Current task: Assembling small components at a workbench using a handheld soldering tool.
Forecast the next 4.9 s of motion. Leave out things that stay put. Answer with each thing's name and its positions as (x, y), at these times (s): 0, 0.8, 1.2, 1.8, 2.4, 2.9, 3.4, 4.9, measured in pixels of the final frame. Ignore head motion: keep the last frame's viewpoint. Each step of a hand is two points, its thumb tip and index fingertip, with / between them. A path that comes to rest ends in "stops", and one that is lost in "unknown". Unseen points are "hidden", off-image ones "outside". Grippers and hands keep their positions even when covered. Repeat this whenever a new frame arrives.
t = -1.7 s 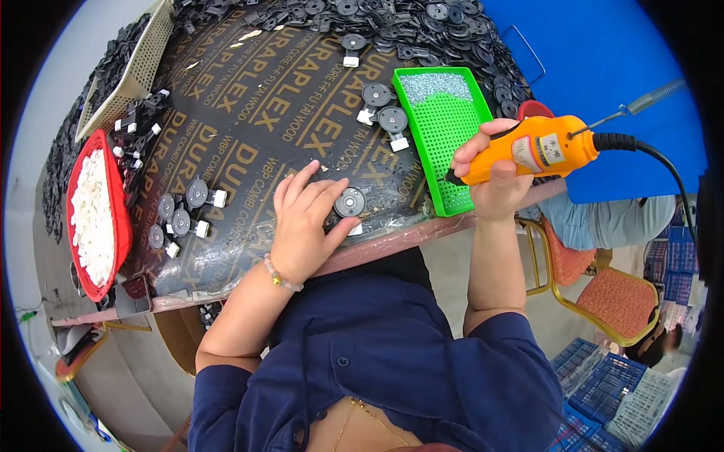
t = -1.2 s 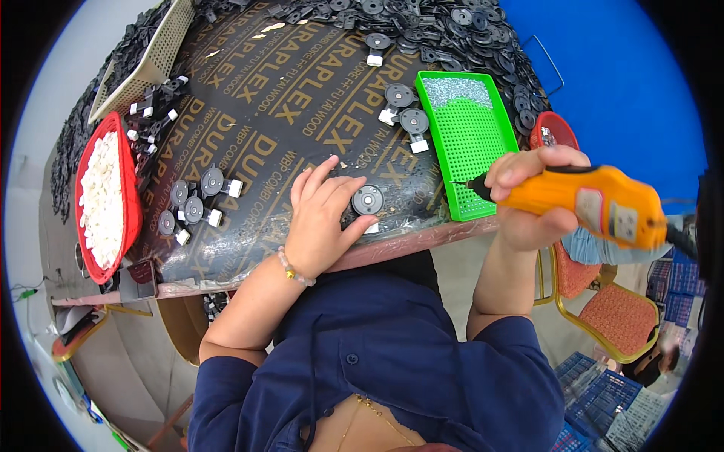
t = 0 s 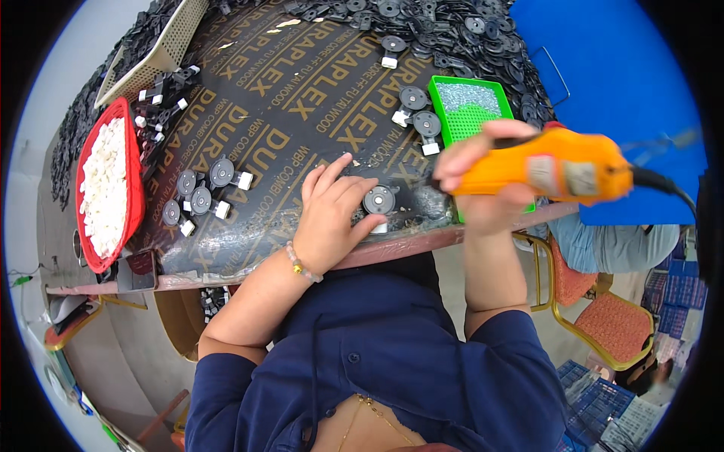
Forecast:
orange electric screwdriver: (537, 168) (587, 220) (503, 194) (514, 211) (501, 187) (484, 181) (577, 179) (591, 214)
black pulley assembly with white tab: (379, 201) (380, 200) (382, 200) (382, 199) (384, 200) (387, 199) hidden (248, 195)
black pulley assembly with white tab: (413, 98) (413, 98) (413, 98) (413, 98) (413, 98) (413, 98) (413, 98) (377, 198)
left hand: (379, 220)/(376, 183) (379, 220)/(377, 179) (381, 219)/(380, 181) (378, 218)/(379, 211) (381, 221)/(382, 183) (382, 215)/(381, 184) (359, 133)/(360, 97) (379, 217)/(378, 180)
right hand: (525, 194)/(483, 126) (580, 260)/(556, 166) (472, 239)/(433, 159) (504, 277)/(454, 171) (481, 230)/(436, 157) (455, 214)/(422, 156) (586, 200)/(558, 133) (592, 244)/(563, 158)

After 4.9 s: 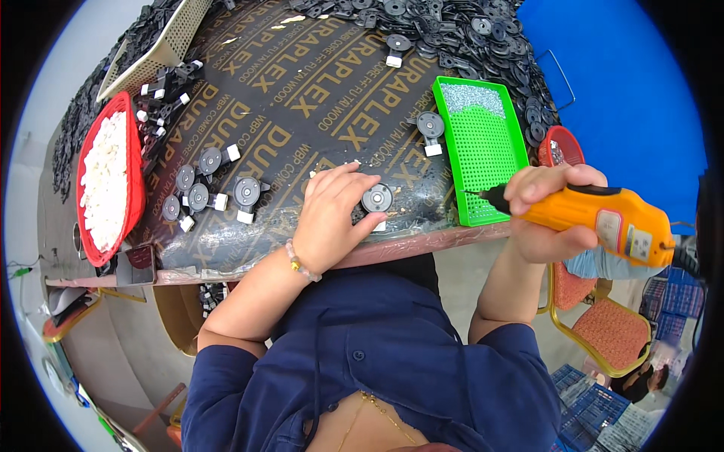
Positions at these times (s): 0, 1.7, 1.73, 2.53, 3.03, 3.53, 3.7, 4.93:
orange electric screwdriver: (590, 220) (570, 188) (571, 188) (559, 207) (559, 244) (513, 208) (510, 206) (562, 187)
left hand: (379, 217)/(378, 180) (379, 219)/(376, 182) (378, 219)/(376, 182) (381, 221)/(378, 179) (385, 223)/(391, 192) (377, 215)/(373, 208) (376, 214)/(369, 208) (382, 219)/(374, 186)
right hand: (590, 251)/(564, 163) (558, 212)/(525, 146) (568, 216)/(543, 150) (543, 220)/(528, 172) (559, 311)/(528, 198) (517, 276)/(460, 166) (506, 280)/(459, 169) (564, 222)/(513, 136)

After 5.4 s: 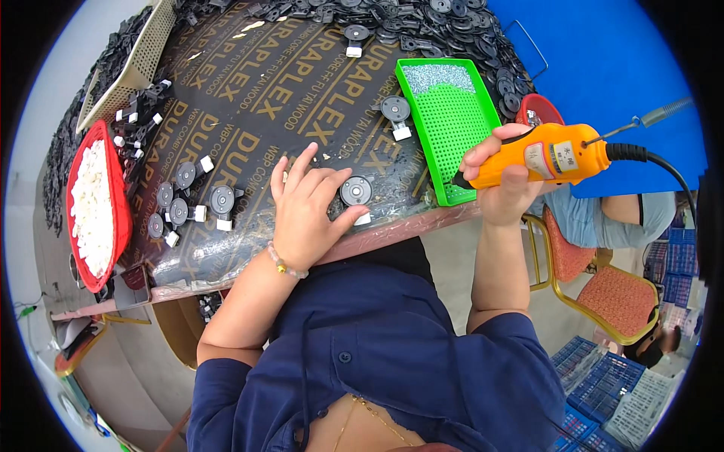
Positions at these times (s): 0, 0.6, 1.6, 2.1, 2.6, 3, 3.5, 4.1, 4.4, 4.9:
orange electric screwdriver: (536, 157) (499, 186) (560, 175) (566, 170) (549, 164) (546, 166) (486, 160) (433, 126) (552, 155) (556, 161)
black pulley assembly with white tab: (355, 192) (359, 192) (180, 184) (192, 190) (204, 195) stops
black pulley assembly with white tab: (396, 110) (396, 110) (396, 110) (399, 112) (340, 184) (338, 186) (349, 190) stops
left hand: (361, 210)/(348, 175) (359, 213)/(355, 174) (200, 190)/(170, 168) (403, 121)/(397, 99) (339, 204)/(342, 184) (344, 207)/(334, 168) (352, 209)/(346, 173) stops
right hand: (520, 174)/(497, 128) (482, 242)/(426, 144) (580, 215)/(541, 131) (565, 190)/(539, 131) (534, 177)/(512, 134) (532, 180)/(513, 137) (474, 203)/(422, 119) (377, 172)/(365, 120) (546, 174)/(513, 115) (541, 162)/(531, 131)

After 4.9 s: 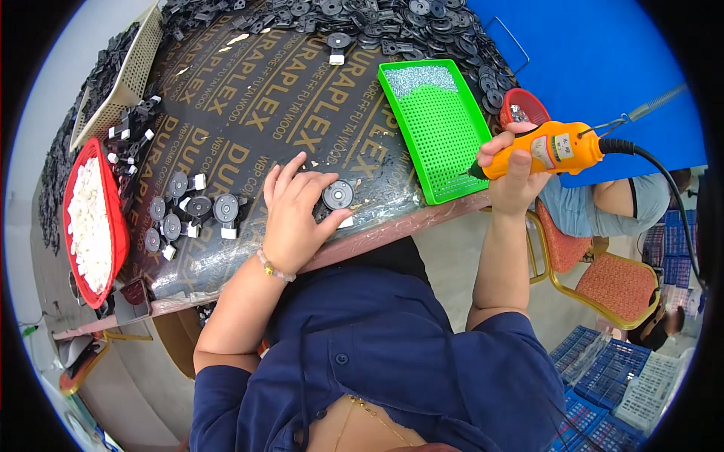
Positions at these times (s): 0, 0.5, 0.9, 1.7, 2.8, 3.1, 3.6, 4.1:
orange electric screwdriver: (540, 151) (484, 166) (411, 144) (508, 163) (551, 143) (553, 141) (552, 179) (433, 166)
right hand: (524, 153)/(513, 124) (473, 205)/(420, 121) (368, 188)/(343, 136) (515, 207)/(457, 119) (539, 140)/(528, 119) (541, 137)/(532, 118) (568, 220)/(522, 130) (396, 210)/(364, 150)

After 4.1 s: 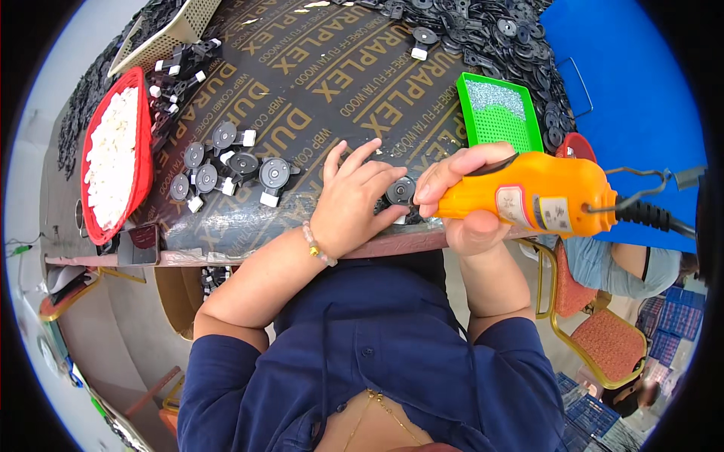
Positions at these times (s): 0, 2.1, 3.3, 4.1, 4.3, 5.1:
orange electric screwdriver: (523, 195) (526, 183) (606, 201) (621, 223) (576, 201) (557, 167)
black pulley assembly with white tab: (400, 192) (388, 193) (197, 158) stops
black pulley assembly with white tab: (424, 37) (424, 37) (391, 135) (389, 190) stops
left hand: (395, 209)/(403, 173) (389, 205)/(385, 170) (383, 180)/(399, 127) (390, 206)/(389, 171) (393, 208)/(391, 173) (396, 212)/(393, 175)
right hand: (488, 228)/(453, 157) (532, 227)/(483, 145) (601, 207)/(588, 165) (620, 241)/(610, 174) (576, 245)/(543, 144) (558, 197)/(514, 129)

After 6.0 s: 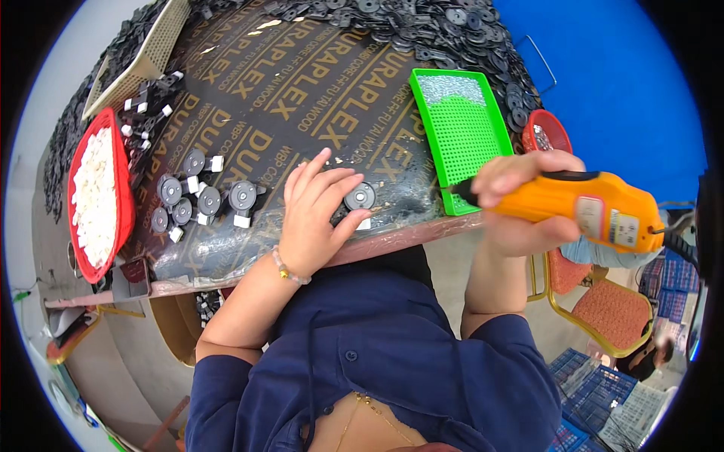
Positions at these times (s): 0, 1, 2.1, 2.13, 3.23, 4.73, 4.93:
orange electric screwdriver: (571, 206) (449, 152) (556, 172) (556, 173) (460, 185) (569, 100) (569, 100)
left hand: (361, 215)/(357, 178) (365, 220)/(355, 182) (359, 214)/(352, 182) (359, 214)/(352, 182) (362, 218)/(361, 182) (205, 221)/(177, 165) (201, 220)/(173, 167)
right hand: (579, 254)/(541, 153) (442, 185)/(398, 124) (547, 181)/(529, 145) (546, 180)/(528, 145) (431, 230)/(394, 157) (219, 215)/(188, 159) (218, 211)/(189, 162)

